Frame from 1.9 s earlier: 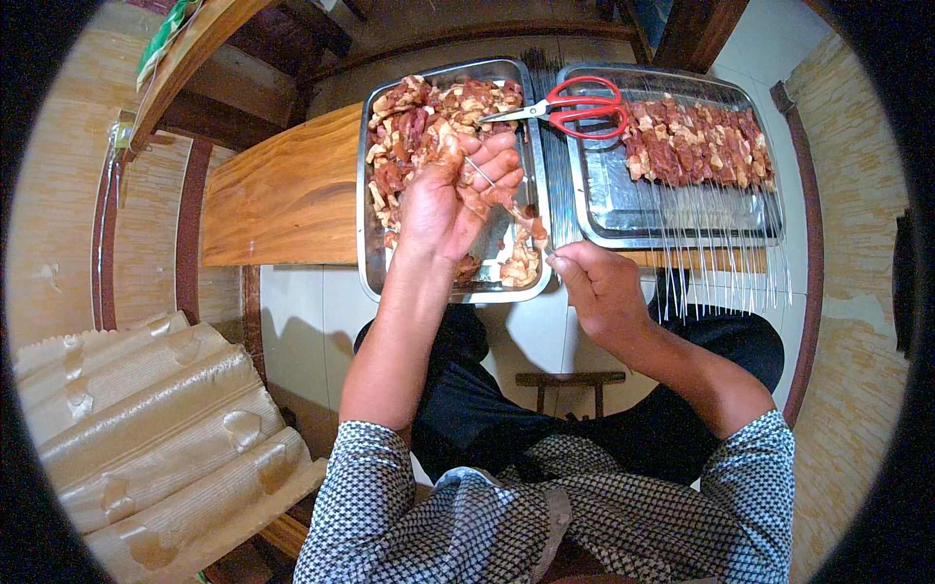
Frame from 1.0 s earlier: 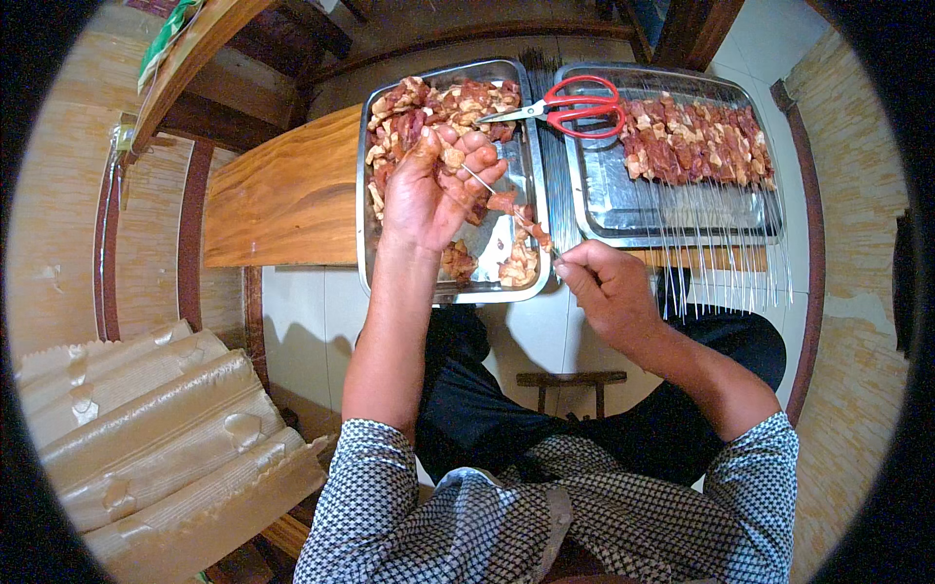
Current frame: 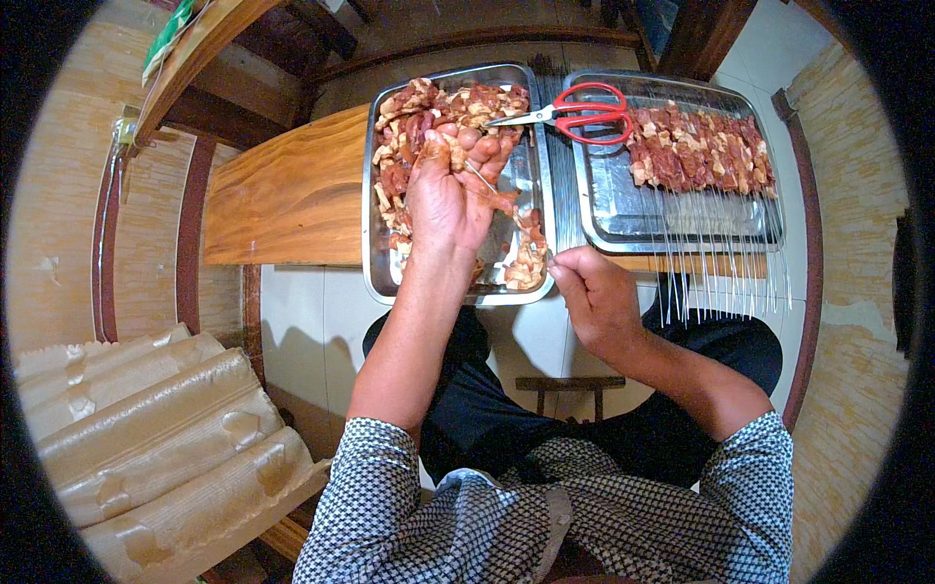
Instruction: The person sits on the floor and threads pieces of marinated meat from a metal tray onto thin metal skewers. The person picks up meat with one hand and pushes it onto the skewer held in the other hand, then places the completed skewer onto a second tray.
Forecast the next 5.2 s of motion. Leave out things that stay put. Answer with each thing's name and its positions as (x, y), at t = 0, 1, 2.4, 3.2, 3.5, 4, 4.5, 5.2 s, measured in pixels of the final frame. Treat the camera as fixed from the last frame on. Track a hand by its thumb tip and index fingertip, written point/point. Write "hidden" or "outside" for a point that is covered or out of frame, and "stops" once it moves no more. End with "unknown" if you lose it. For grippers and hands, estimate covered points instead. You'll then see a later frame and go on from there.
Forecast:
thin metal skewer with meat: (520, 220) (532, 209) (578, 185) (566, 195) (558, 210) (563, 196) (564, 191) (531, 229)
pale fatty meat piece: (457, 155) (495, 161) (534, 134) (522, 148) (516, 169) (517, 148) (523, 148) (485, 192)
left hand: (437, 136)/(453, 133) (480, 140)/(500, 141) (462, 213)/(454, 199) (447, 208)/(438, 200) (448, 205)/(437, 175) (465, 217)/(459, 202) (417, 174)/(429, 176) (416, 162)/(444, 147)
right hand: (557, 271)/(559, 268) (565, 259)/(578, 263) (604, 226)/(598, 241) (596, 238)/(591, 248) (590, 254)/(591, 261) (594, 230)/(583, 251) (594, 227)/(585, 243) (573, 271)/(575, 274)

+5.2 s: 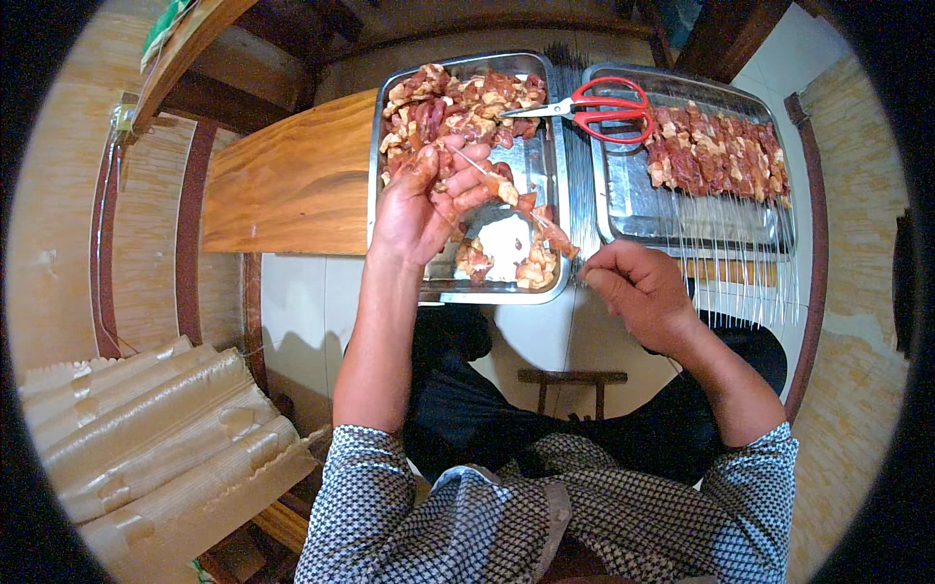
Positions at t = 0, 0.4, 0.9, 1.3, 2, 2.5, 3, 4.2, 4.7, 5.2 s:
thin metal skewer with meat: (548, 228) (538, 230) (537, 231) (535, 225) (537, 214) (547, 203) (540, 197) (548, 198) stops
pale fatty meat piece: (501, 187) (498, 195) (497, 194) (497, 190) (500, 173) (509, 158) (506, 153) (511, 146) (513, 153) (520, 162)
red marinated meat piece: (434, 158) (438, 144) (438, 144) (440, 145) (466, 148) (471, 134) (475, 131) (488, 127) (489, 132) (491, 140)
left hand: (429, 153)/(459, 138) (423, 138)/(451, 126) (429, 133)/(455, 125) (435, 136)/(456, 128) (463, 132)/(500, 136) (468, 132)/(496, 124) (483, 146)/(494, 137) (496, 152)/(518, 150) (511, 162)/(516, 163) (527, 169)/(531, 172)
right hand: (589, 274)/(590, 277) (582, 285)/(584, 285) (580, 283)/(585, 289) (573, 278)/(578, 278) (572, 260)/(576, 266) (593, 245)/(578, 260) (587, 239)/(573, 262) (583, 241)/(573, 255) (573, 253)/(579, 259) (575, 249)/(580, 255)

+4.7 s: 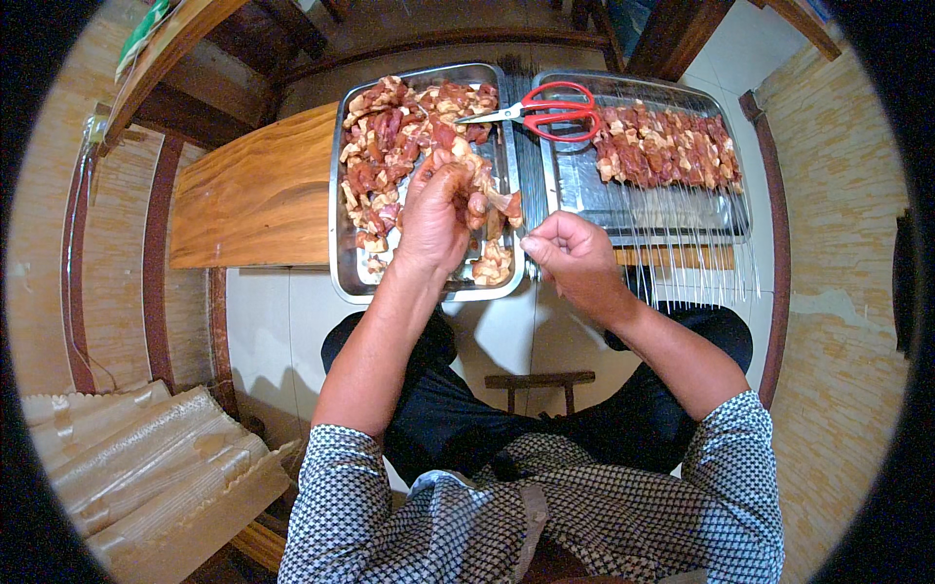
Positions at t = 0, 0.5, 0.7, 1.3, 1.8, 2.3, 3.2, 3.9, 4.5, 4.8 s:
pale fatty meat piece: (466, 155) (472, 162) (473, 168) (467, 182) (472, 178) (476, 172) (478, 167) (487, 154) (474, 148) (476, 152)
red marinated meat piece: (443, 136) (444, 143) (438, 149) (437, 157) (438, 156) (447, 154) (445, 148) (465, 133) (448, 127) (452, 125)
left hand: (464, 163)/(468, 164) (479, 168)/(483, 171) (434, 142)/(443, 150) (443, 156)/(455, 153) (439, 152)/(450, 153) (442, 152)/(456, 156) (431, 148)/(450, 152) (503, 182)/(509, 182) (494, 180)/(497, 177) (497, 177)/(497, 178)
right hand: (527, 246)/(533, 252) (528, 242)/(534, 248) (529, 246)/(537, 253) (523, 255)/(531, 262) (527, 250)/(533, 259) (530, 243)/(531, 251) (535, 238)/(525, 249) (536, 230)/(532, 236) (540, 238)/(538, 245) (548, 231)/(537, 247)

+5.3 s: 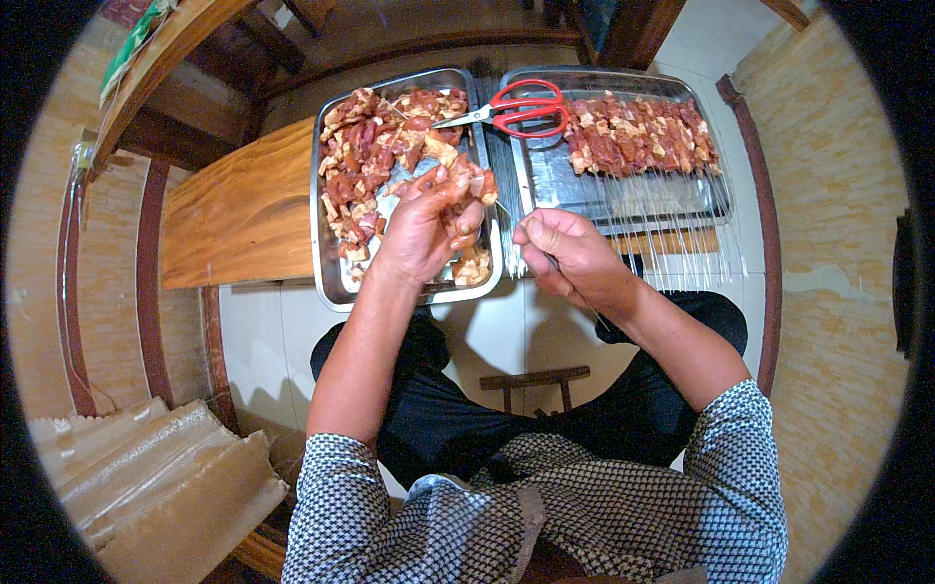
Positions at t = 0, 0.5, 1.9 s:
thin metal skewer with meat: (482, 187) (579, 179) hidden
pale fatty meat piece: (441, 150) (559, 135) hidden
red marinated meat piece: (416, 128) (545, 112) hidden
left hand: (461, 181)/(470, 176) (449, 176)/(454, 169) (406, 171)/(411, 168)
right hand: (529, 218)/(520, 241) (609, 237)/(598, 245) (646, 269)/(644, 267)

